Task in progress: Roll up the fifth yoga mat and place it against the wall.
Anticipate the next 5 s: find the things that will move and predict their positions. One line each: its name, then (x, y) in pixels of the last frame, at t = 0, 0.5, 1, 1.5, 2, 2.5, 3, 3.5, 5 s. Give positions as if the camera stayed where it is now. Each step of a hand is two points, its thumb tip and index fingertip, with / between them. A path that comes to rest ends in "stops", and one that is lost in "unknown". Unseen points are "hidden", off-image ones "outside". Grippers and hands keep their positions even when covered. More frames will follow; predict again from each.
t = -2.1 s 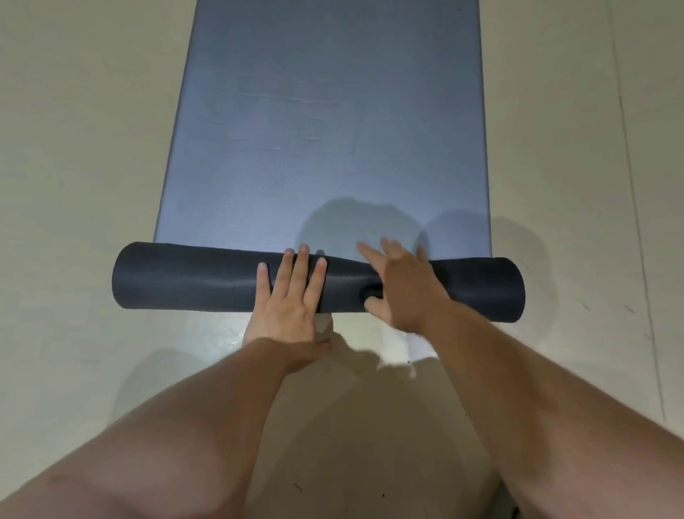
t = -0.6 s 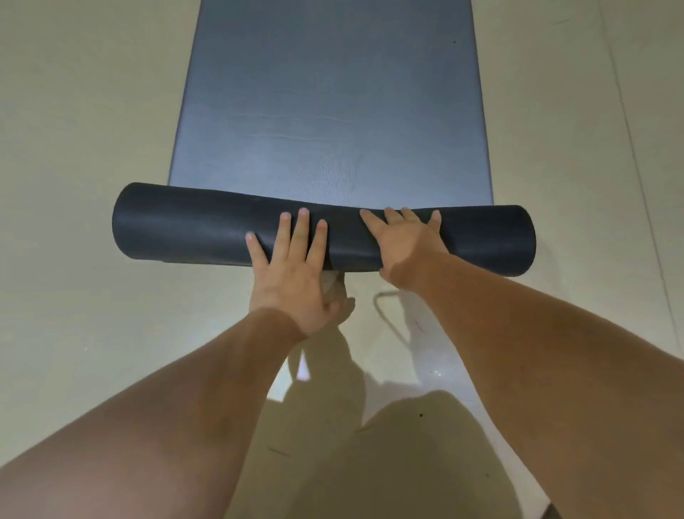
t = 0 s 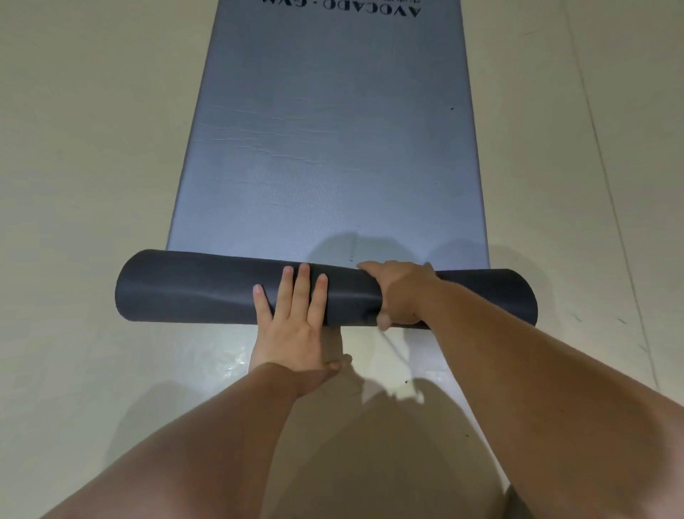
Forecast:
black and blue-gray yoga mat: (331, 219) (330, 196) (334, 169) (333, 171) (340, 212) (343, 173) (345, 150) (349, 145) (345, 167)
left hand: (349, 352)/(314, 270) (361, 288)/(326, 203) (348, 277)/(314, 188) (349, 274)/(314, 191) (364, 300)/(325, 240) (359, 245)/(325, 197) (357, 227)/(333, 135) (352, 232)/(340, 144) (354, 244)/(335, 143)
right hand: (377, 322)/(359, 270) (371, 322)/(395, 248) (356, 256)/(380, 179) (380, 245)/(364, 193) (363, 308)/(385, 238) (364, 266)/(394, 199) (399, 235)/(394, 159) (410, 202)/(383, 150) (368, 256)/(388, 164)

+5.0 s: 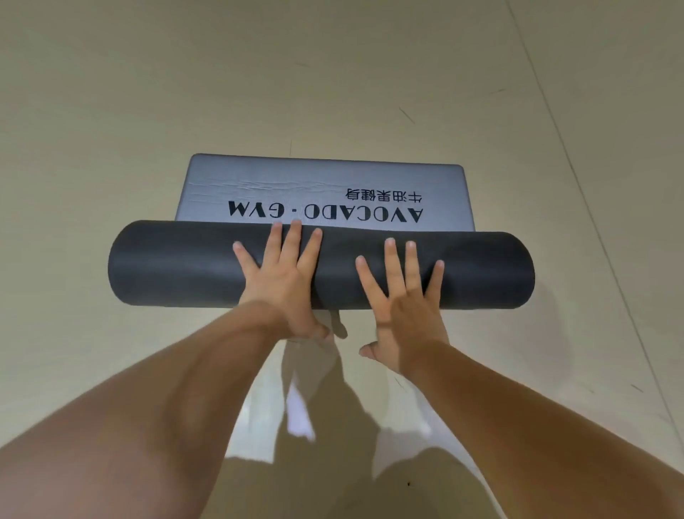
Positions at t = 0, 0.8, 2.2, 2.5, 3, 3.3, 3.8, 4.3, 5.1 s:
black and blue-gray yoga mat: (324, 251) (326, 234) (334, 276) (334, 253) (313, 326) (314, 350) (341, 323) hidden hidden
left hand: (338, 332)/(312, 226) (288, 266)/(316, 202) (340, 325)/(322, 227) (330, 293)/(319, 214) (333, 309)/(321, 248) (317, 326)/(253, 297) (341, 302)/(308, 305) unknown
right hand: (355, 343)/(369, 250) (376, 270)/(359, 204) (364, 338)/(360, 250) (377, 288)/(350, 210) (325, 370)/(347, 294) (300, 381)/(340, 308) (340, 343)/(343, 283) unknown

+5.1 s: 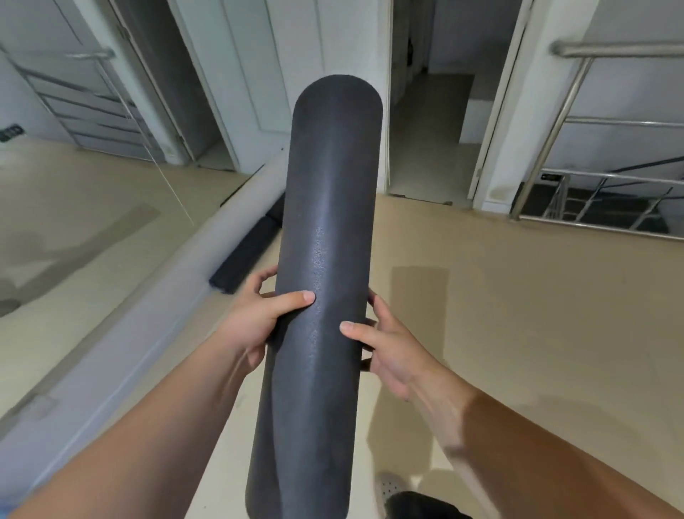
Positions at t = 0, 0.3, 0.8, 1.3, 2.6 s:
black and blue-gray yoga mat: (321, 305) (270, 226) (213, 142) (242, 141) (267, 257)
left hand: (312, 301)/(292, 272) (265, 224)/(247, 207) (201, 145)/(200, 135) (234, 144)/(233, 138) (258, 259)/(260, 256)
right hand: (338, 328)/(353, 284) (283, 241)/(293, 212) (212, 159)/(237, 144) (241, 157)/(258, 149) (256, 260)/(277, 261)

